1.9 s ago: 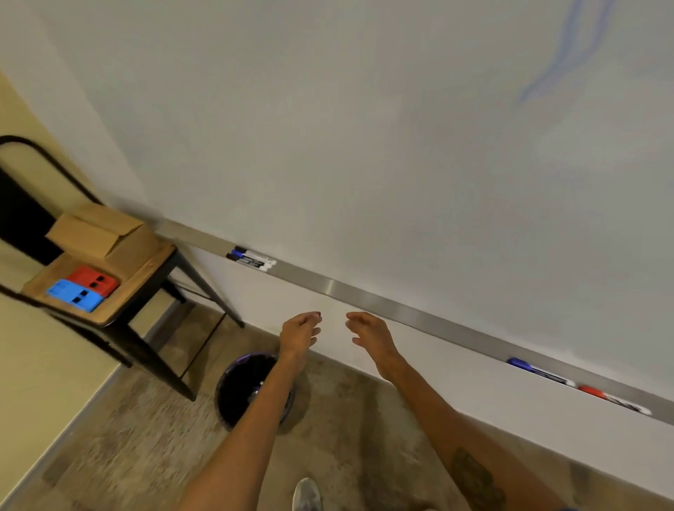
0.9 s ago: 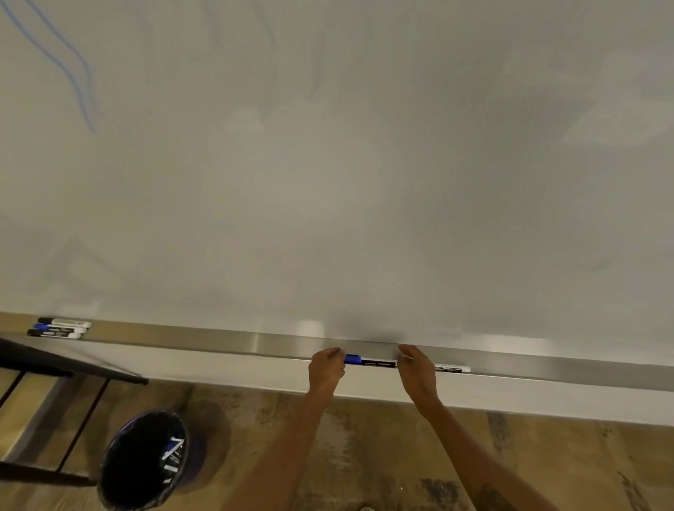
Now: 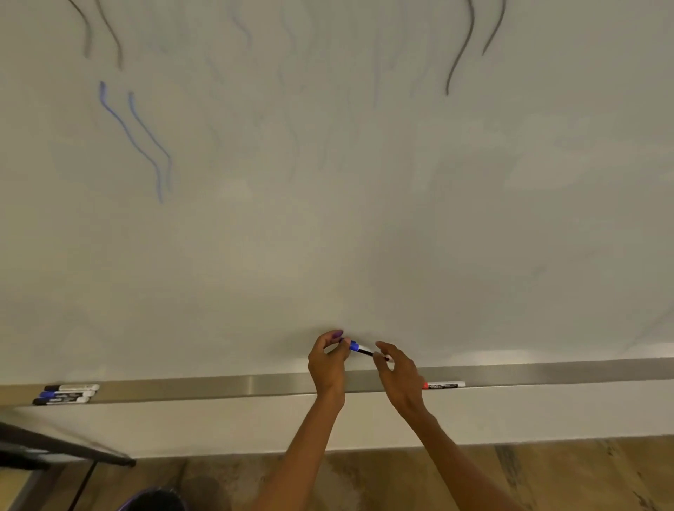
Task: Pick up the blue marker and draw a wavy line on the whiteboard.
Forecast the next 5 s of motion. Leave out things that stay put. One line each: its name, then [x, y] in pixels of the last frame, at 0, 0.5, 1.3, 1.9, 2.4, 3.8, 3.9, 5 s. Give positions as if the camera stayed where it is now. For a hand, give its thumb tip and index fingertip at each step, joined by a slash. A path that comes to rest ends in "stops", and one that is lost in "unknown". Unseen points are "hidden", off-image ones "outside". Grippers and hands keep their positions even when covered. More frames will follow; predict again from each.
blue whiteboard marker: [366, 351] [347, 311] [375, 288] [443, 202] [572, 97] [554, 46] [537, 92] [534, 120]
blue marker cap: hidden hidden hidden [384, 150] outside outside outside outside
left hand: [348, 343]/[342, 335] [328, 295]/[327, 287] [358, 273]/[374, 276] [365, 128]/[387, 124] outside outside outside outside
right hand: [377, 354]/[377, 345] [334, 314]/[336, 304] [353, 298]/[374, 290] [448, 211]/[450, 186] [615, 79]/[596, 25] [557, 32]/outside [537, 83]/[537, 63] [536, 111]/[537, 90]

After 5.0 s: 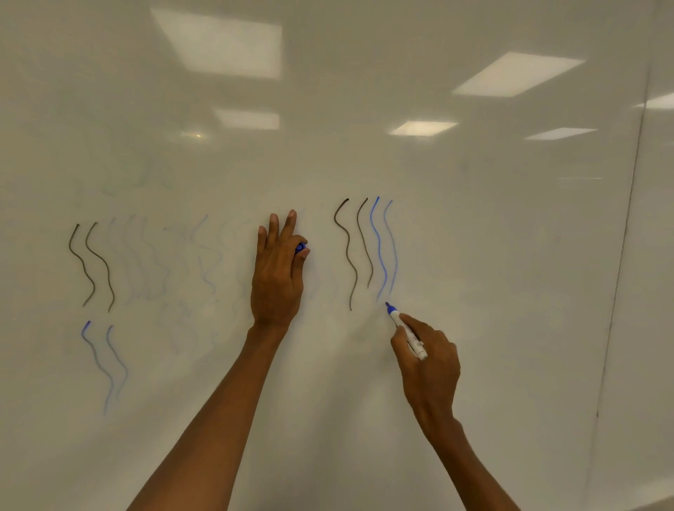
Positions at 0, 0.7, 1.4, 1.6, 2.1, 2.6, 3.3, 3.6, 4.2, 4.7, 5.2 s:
blue whiteboard marker: [406, 332] [338, 394] [269, 457] [256, 472] [225, 485] outside outside outside outside outside outside
blue marker cap: [300, 248] [268, 365] hidden hidden hidden hidden hidden hidden hidden hidden hidden
left hand: [303, 248]/[301, 229] [257, 364]/[257, 353] [204, 460]/[210, 450] [182, 481]/[190, 469] [151, 503]/[155, 491] outside outside outside outside outside outside
right hand: [402, 332]/[400, 318] [339, 406]/[327, 397] [254, 482]/[249, 469] [238, 501]/[235, 489] [212, 506]/[204, 503] outside outside outside outside outside outside

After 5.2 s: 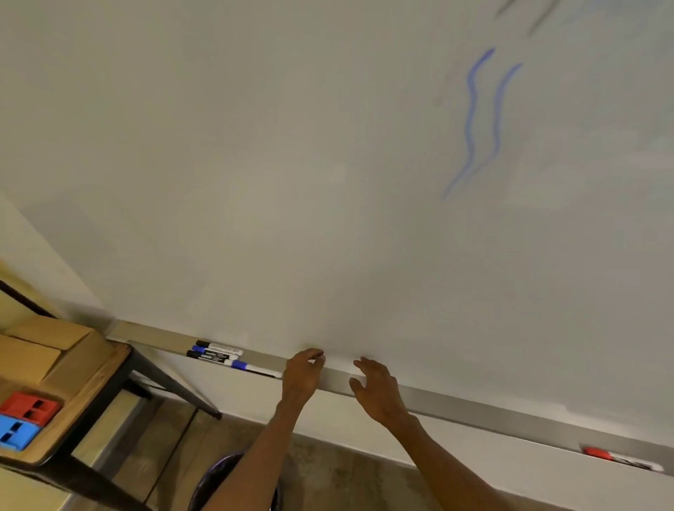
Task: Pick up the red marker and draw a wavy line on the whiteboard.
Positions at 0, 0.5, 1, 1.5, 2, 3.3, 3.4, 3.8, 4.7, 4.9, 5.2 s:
red whiteboard marker: [622, 459] [622, 459] [622, 459] [636, 462] [673, 433] outside outside outside hidden hidden outside
left hand: [321, 358]/[323, 355] [483, 412]/[480, 408] [624, 465]/[618, 462] [615, 450]/[608, 444] [666, 410]/[658, 403] outside outside outside unknown
right hand: [353, 376]/[357, 357] [518, 422]/[513, 399] outside outside outside outside outside outside unknown

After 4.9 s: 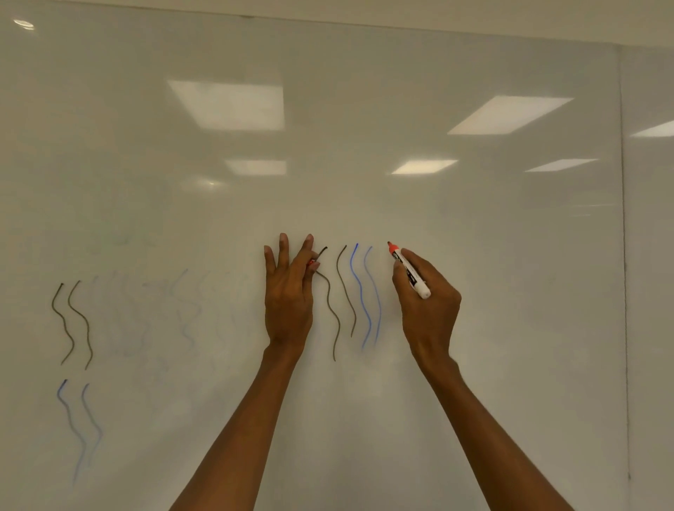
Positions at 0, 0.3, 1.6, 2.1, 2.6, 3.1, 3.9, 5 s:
red whiteboard marker: [410, 271] [410, 313] [424, 379] [362, 381] [301, 413] [226, 472] outside outside
red marker cap: [314, 264] [310, 264] hidden [296, 329] [244, 382] hidden hidden hidden
left hand: [311, 263]/[303, 241] [309, 264]/[300, 241] [309, 266]/[307, 260] [288, 326]/[289, 316] [230, 379]/[238, 369] [177, 445]/[190, 427] outside outside
right hand: [402, 266]/[403, 250] [401, 310]/[402, 294] [417, 382]/[413, 366] [363, 383]/[353, 371] [299, 412]/[291, 399] [225, 479]/[221, 460] outside outside

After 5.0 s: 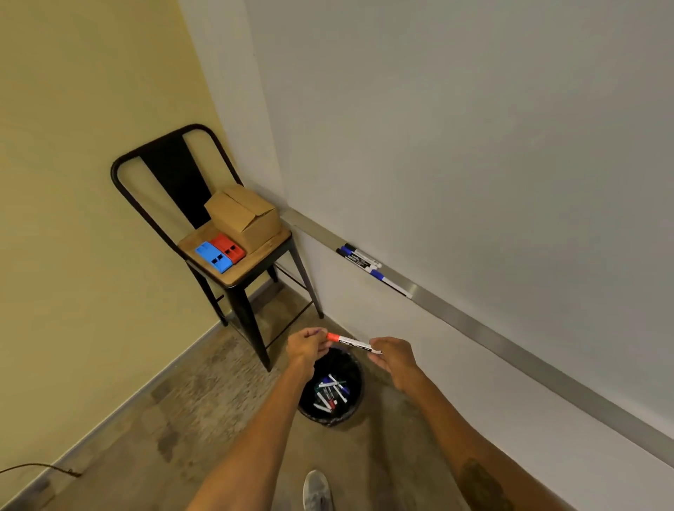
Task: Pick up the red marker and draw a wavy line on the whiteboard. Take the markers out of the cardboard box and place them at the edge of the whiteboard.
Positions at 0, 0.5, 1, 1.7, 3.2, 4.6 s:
red whiteboard marker: [354, 343] [322, 342] hidden hidden hidden hidden
left hand: [324, 336]/[324, 334] [300, 334]/[299, 333] [296, 338]/[300, 337] [256, 287]/[260, 286] [231, 195]/[232, 202] [250, 222]/[239, 211]
right hand: [369, 347]/[368, 344] [342, 332]/[347, 329] [336, 338]/[333, 339] [295, 284]/[290, 282] [260, 206]/[263, 204] [248, 172]/[247, 172]

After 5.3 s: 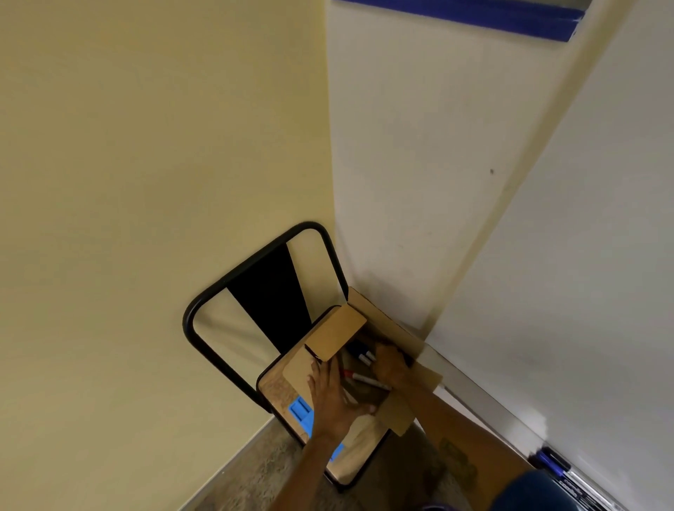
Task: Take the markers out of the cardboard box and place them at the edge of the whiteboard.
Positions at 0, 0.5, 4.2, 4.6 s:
cardboard box: [360, 363] [359, 362] [383, 394] [383, 394]
bunch of red and blue markers: [365, 371] [358, 365] outside outside
left hand: [379, 406]/[334, 355] [377, 400]/[329, 351] outside outside
right hand: [367, 362]/[375, 356] [358, 369]/[368, 348] outside outside

